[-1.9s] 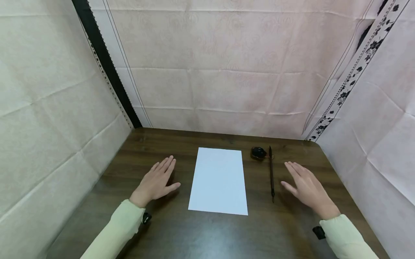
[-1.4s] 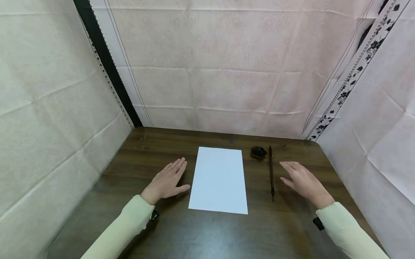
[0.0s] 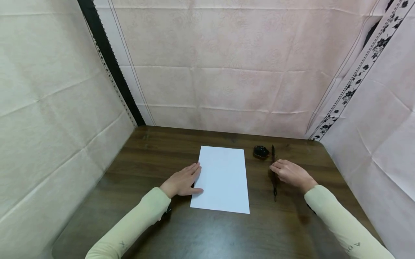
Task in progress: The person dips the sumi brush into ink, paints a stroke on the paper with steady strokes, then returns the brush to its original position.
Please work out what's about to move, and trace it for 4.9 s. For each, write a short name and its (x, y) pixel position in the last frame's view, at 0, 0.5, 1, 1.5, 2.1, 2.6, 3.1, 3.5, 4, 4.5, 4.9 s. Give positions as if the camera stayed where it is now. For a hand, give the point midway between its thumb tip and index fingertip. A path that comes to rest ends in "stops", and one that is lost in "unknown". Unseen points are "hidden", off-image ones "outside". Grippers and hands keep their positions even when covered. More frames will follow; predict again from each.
dark sumi brush: (274, 170) (274, 170) (274, 170) (274, 170) (272, 170) (273, 166) (277, 160) (280, 151) (293, 132) (297, 124) (292, 127)
right hand: (273, 170) (274, 170) (272, 170) (271, 170) (270, 170) (273, 167) (276, 160) (277, 151) (285, 135) (291, 126) (286, 128)

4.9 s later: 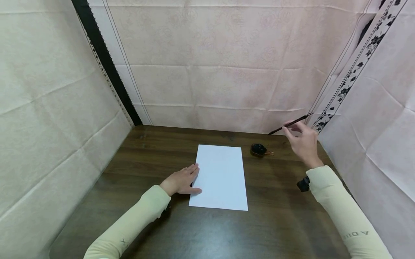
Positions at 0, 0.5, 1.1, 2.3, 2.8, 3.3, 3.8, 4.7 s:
dark sumi brush: (289, 124) (281, 130) (276, 136) (272, 138) (274, 136) (272, 138) (272, 135) (275, 136)
right hand: (283, 126) (275, 131) (271, 137) (267, 139) (269, 138) (267, 141) (268, 137) (272, 137)

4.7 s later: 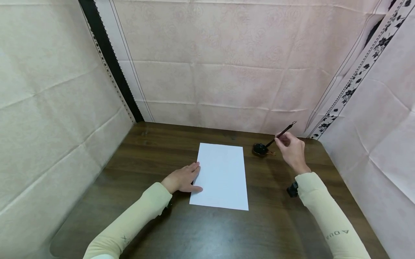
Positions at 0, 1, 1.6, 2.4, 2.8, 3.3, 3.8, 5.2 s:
dark sumi brush: (278, 136) (278, 136) (276, 138) (277, 138) (276, 138) (277, 138) (278, 137) (284, 117)
right hand: (275, 137) (275, 137) (273, 139) (273, 138) (273, 139) (274, 139) (275, 138) (278, 120)

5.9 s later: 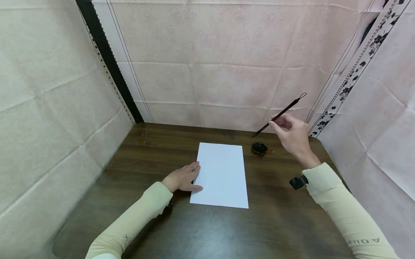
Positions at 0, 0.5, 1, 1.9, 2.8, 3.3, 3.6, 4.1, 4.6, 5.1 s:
dark sumi brush: (276, 118) (260, 126) (244, 133) (224, 142) (219, 149) (219, 151) stops
right hand: (269, 121) (254, 129) (239, 136) (219, 146) (214, 152) (214, 155) stops

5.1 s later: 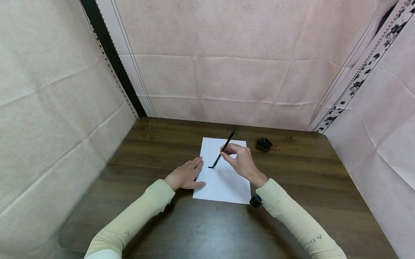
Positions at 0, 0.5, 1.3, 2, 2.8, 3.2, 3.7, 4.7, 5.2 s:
dark sumi brush: (224, 149) (226, 149) (231, 149) (237, 149) (243, 150) (247, 150) (248, 150) (253, 135) (268, 124)
right hand: (219, 153) (221, 153) (226, 153) (232, 153) (239, 154) (242, 154) (243, 154) (248, 138) (262, 128)

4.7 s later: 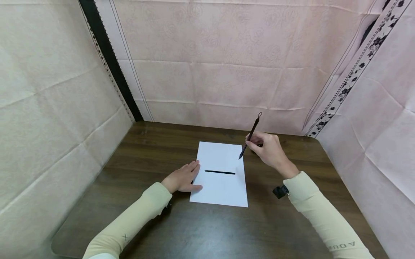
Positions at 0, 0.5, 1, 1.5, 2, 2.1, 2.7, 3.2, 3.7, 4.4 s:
dark sumi brush: (249, 138) (263, 127) (276, 119) (281, 122) (280, 138) (279, 141) (274, 153) (272, 159) (273, 163) (272, 168)
right hand: (245, 141) (258, 131) (271, 123) (276, 125) (275, 138) (274, 141) (272, 155) (272, 161) (273, 164) (272, 169)

